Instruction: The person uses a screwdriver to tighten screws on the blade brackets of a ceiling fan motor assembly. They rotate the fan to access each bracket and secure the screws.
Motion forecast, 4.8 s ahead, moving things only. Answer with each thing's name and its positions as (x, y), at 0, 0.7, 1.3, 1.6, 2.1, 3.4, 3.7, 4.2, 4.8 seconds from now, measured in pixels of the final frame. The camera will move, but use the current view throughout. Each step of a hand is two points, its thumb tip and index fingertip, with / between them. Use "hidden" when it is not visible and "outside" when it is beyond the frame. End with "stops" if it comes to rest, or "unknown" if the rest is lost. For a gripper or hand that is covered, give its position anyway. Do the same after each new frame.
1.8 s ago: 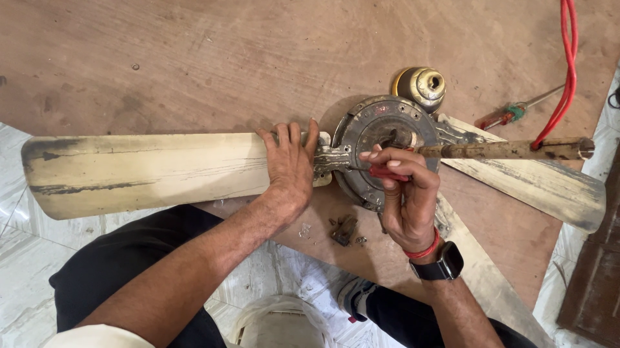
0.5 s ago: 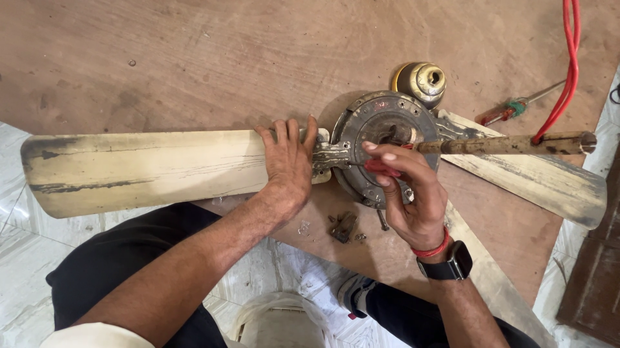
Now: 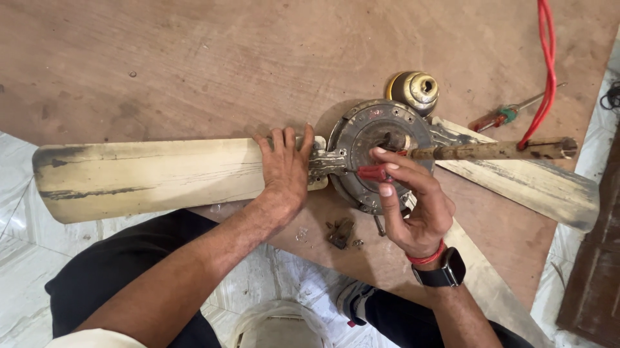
left hand: (286, 191)/(307, 124) (312, 208)/(305, 123) (336, 180)/(326, 141) stops
right hand: (380, 182)/(393, 167) (375, 180)/(396, 166) (377, 182)/(401, 173) (382, 185)/(400, 174) (382, 186)/(399, 178) (386, 182)/(400, 178) (389, 178)/(403, 179) (387, 180)/(408, 183) (386, 181)/(407, 183)

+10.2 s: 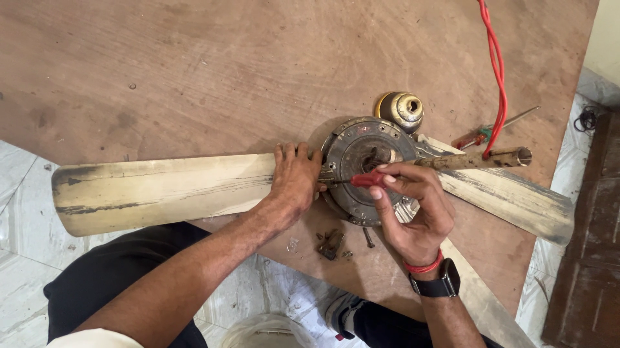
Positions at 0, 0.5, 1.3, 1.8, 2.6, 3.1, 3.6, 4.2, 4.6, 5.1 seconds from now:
right hand: (373, 186)/(390, 187) (374, 186)/(390, 188) (374, 187)/(390, 187) (371, 186)/(387, 186) (369, 186)/(384, 184) (369, 187)/(382, 184) (365, 189)/(385, 184) stops

